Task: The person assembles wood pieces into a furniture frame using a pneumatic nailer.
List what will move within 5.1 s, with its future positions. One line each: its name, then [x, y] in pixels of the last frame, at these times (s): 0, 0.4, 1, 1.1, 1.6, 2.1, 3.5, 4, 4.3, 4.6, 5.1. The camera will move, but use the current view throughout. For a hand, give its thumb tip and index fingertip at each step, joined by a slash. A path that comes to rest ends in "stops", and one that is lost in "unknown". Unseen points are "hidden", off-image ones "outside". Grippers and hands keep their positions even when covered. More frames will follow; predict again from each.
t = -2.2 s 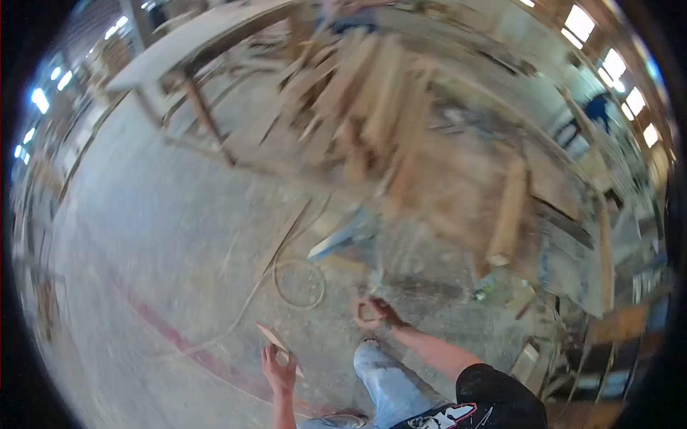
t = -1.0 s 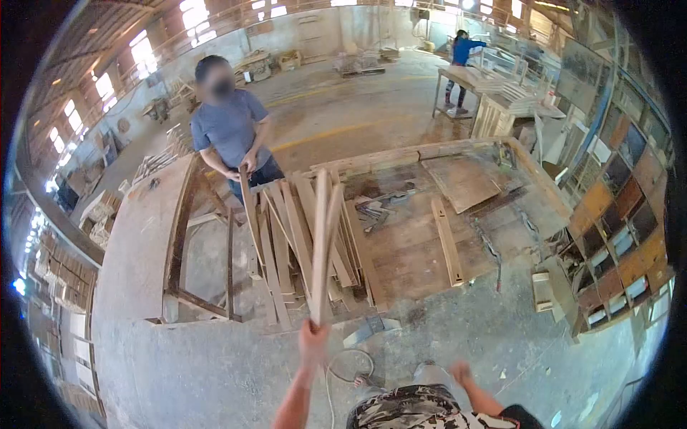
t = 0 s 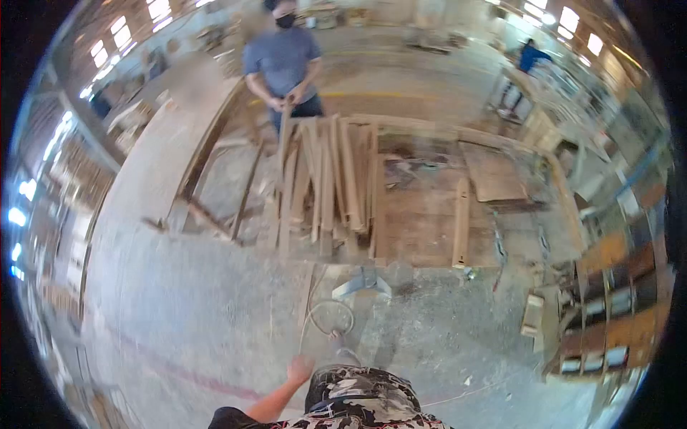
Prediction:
left hand: [315, 359]/[306, 354] [302, 413]/[300, 413] [185, 297]/[183, 294] [172, 255]/[173, 253] [195, 226]/[198, 221] [238, 103]/[246, 101] [331, 81]/[329, 83] [379, 80]/[375, 82] [440, 75]/[438, 77] [475, 79]/[473, 82] [508, 59]/[508, 62]
right hand: [407, 390]/[408, 388] [411, 404]/[412, 397] [281, 347]/[285, 344] [258, 319]/[264, 317] [217, 197]/[222, 198] [250, 104]/[247, 106] [365, 118]/[362, 118] [389, 128]/[387, 129] [408, 124]/[408, 126] [433, 135]/[432, 130] [510, 127]/[508, 130]

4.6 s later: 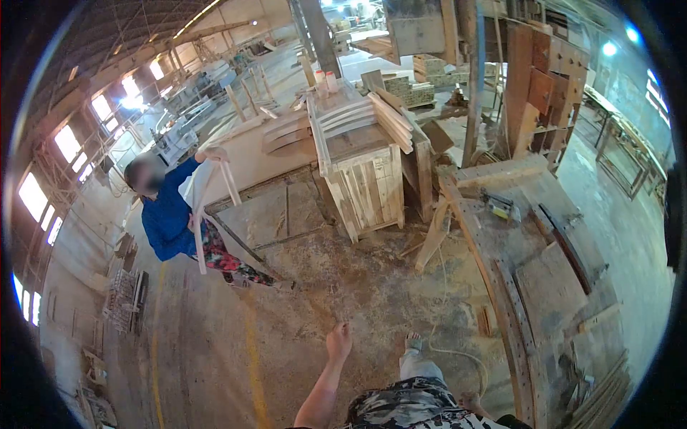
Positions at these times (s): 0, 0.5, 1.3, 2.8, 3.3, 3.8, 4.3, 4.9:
pale wooden chair side frame: [202, 182] [202, 182] [202, 182] [366, 84] [451, 65] [557, 207] [541, 255] [542, 246]
left hand: [346, 324]/[345, 326] [288, 208]/[296, 211] [305, 127]/[311, 132] [345, 112]/[336, 110] [432, 121]/[431, 118] [519, 245]/[517, 255] [524, 271]/[520, 279] [539, 253]/[538, 240]
right hand: [470, 387]/[462, 391] [455, 255]/[453, 257] [440, 129]/[440, 130] [417, 84]/[422, 84] [520, 60]/[527, 49] [609, 206]/[614, 200] [579, 261]/[582, 260] [580, 281]/[585, 282]

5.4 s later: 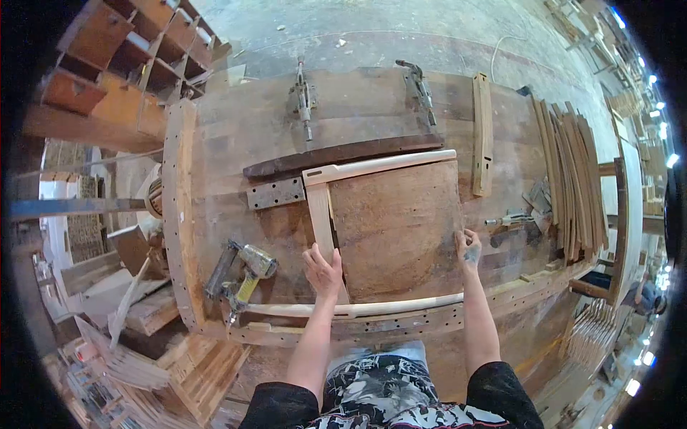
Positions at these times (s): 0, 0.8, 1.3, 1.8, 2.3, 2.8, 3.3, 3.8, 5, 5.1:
pale wooden chair side frame: [322, 227] [336, 237] stops
slotted wooden bar: [483, 135] [483, 135] [483, 135] [483, 135] [468, 203] [469, 209] stops
metal toggle clamp: [304, 100] [293, 107] [320, 99] [305, 110] [293, 108] [285, 111] [294, 112] [312, 93] [304, 107] [304, 107]
left hand: [335, 251]/[315, 244] [305, 63]/[295, 68] [298, 34]/[310, 42] [314, 80]/[303, 78] [295, 85]/[294, 86] [286, 89]/[287, 86] [300, 91]/[299, 86] [350, 99]/[338, 87] [481, 221]/[479, 213] [461, 220]/[458, 212]
right hand: [456, 234]/[463, 232] [451, 232]/[470, 229] [451, 232]/[471, 227] [482, 167]/[502, 160] [478, 261]/[495, 243] [543, 225]/[537, 224] [542, 209]/[535, 227] [537, 208]/[534, 224] [523, 208]/[525, 222] [519, 206]/[520, 220]

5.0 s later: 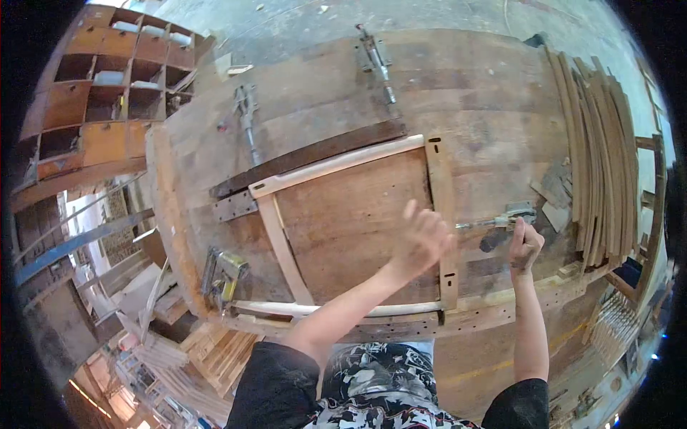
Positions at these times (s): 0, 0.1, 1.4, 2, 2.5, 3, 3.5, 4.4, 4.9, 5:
yellow pneumatic nailer: [225, 276] [225, 276] [213, 262] [248, 222] [251, 221] [267, 300] [280, 305] [351, 301] [357, 294] [358, 294]
metal toggle clamp: [505, 221] [499, 220] [503, 219] [503, 219] [503, 219] [503, 219] [503, 219] [497, 221] [519, 212] [519, 212]
left hand: [447, 236]/[442, 227] [412, 239]/[405, 231] [220, 282]/[209, 265] [238, 242]/[241, 213] [239, 239]/[239, 217] [254, 307]/[260, 292] [269, 314]/[275, 299] [346, 314]/[332, 298] [354, 307]/[337, 301] [356, 306]/[338, 299]
right hand: [515, 218]/[517, 236] [509, 216]/[511, 233] [301, 135]/[305, 112] [309, 131]/[318, 125] [310, 131]/[319, 127] [313, 132]/[322, 128] [314, 132]/[323, 128] [505, 227]/[509, 236] [528, 252]/[520, 249] [452, 266]/[473, 246]

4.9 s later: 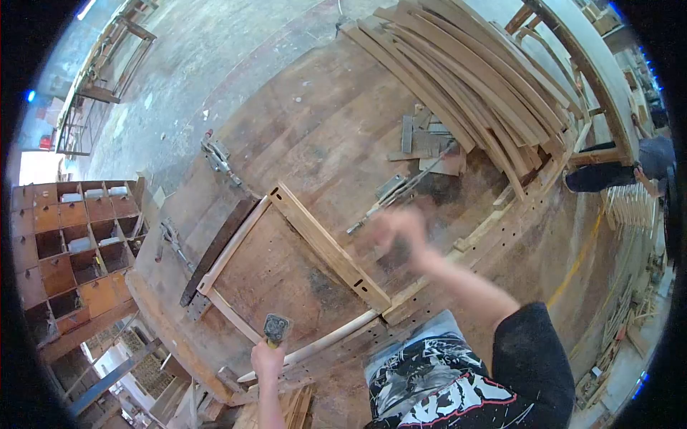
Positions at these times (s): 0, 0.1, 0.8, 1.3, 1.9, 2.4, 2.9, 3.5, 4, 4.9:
yellow pneumatic nailer: [275, 331] [277, 331] [282, 328] [277, 331] [275, 328] [412, 288] [420, 281] [324, 192] [312, 159] [201, 319]
slotted wooden bar: [330, 248] [321, 239] [396, 207] stops
curved wooden slat: hidden [423, 99] [446, 99] [412, 117] [321, 239] [307, 235] [294, 232] [310, 246] [305, 242] [298, 222]
left hand: [284, 343]/[273, 343] [285, 341]/[273, 342] [290, 337]/[276, 342] [287, 340]/[272, 341] [277, 335]/[268, 332] [399, 298]/[375, 300] [410, 290]/[386, 288] [311, 204]/[291, 208] [301, 172]/[280, 170] [208, 334]/[195, 329]
right hand: [380, 229]/[380, 229] [343, 277]/[348, 250] [487, 159]/[494, 146] [468, 218]/[469, 205] [347, 274]/[350, 265] [354, 291]/[346, 283] [351, 288]/[341, 288] [325, 257]/[324, 236] [322, 252]/[318, 230] [322, 259]/[325, 241]

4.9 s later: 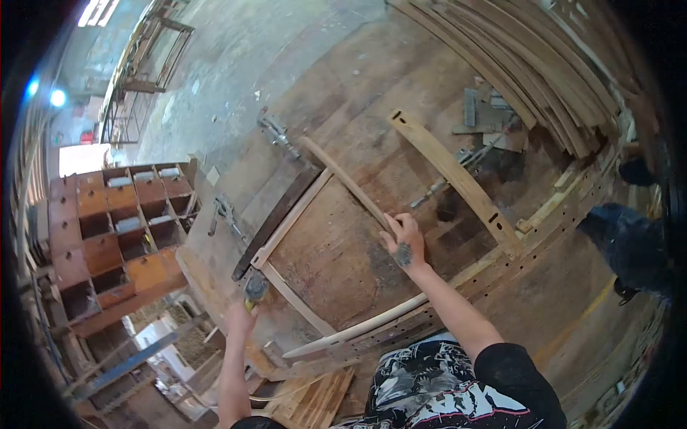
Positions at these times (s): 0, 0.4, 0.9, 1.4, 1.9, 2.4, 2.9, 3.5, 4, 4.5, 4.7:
pale wooden chair side frame: [295, 300] [295, 300] [295, 300] [294, 299] [278, 308] [267, 298] [287, 371] [468, 214] hidden hidden hidden
yellow pneumatic nailer: [253, 292] [260, 319] [263, 321] [263, 321] [263, 321] [263, 321] [263, 321] hidden hidden hidden hidden
curved wooden slat: [360, 195] [351, 195] [359, 195] [367, 219] [333, 234] [450, 163] [575, 191] hidden hidden hidden hidden
left hand: [259, 308]/[246, 303] [272, 328]/[256, 318] [202, 236]/[215, 233] [283, 304]/[282, 308] [299, 306]/[291, 311] [299, 343]/[283, 333] [355, 402]/[326, 397] [503, 370]/[472, 340] [568, 292]/[546, 290] [570, 250]/[560, 245] [564, 283]/[554, 280]
right hand: [384, 233]/[388, 215] [396, 255]/[401, 241] [400, 255]/[406, 244] [398, 260]/[401, 250] [392, 297]/[392, 282] [398, 377]/[380, 371] [454, 386]/[453, 383] [590, 289]/[591, 281] unknown

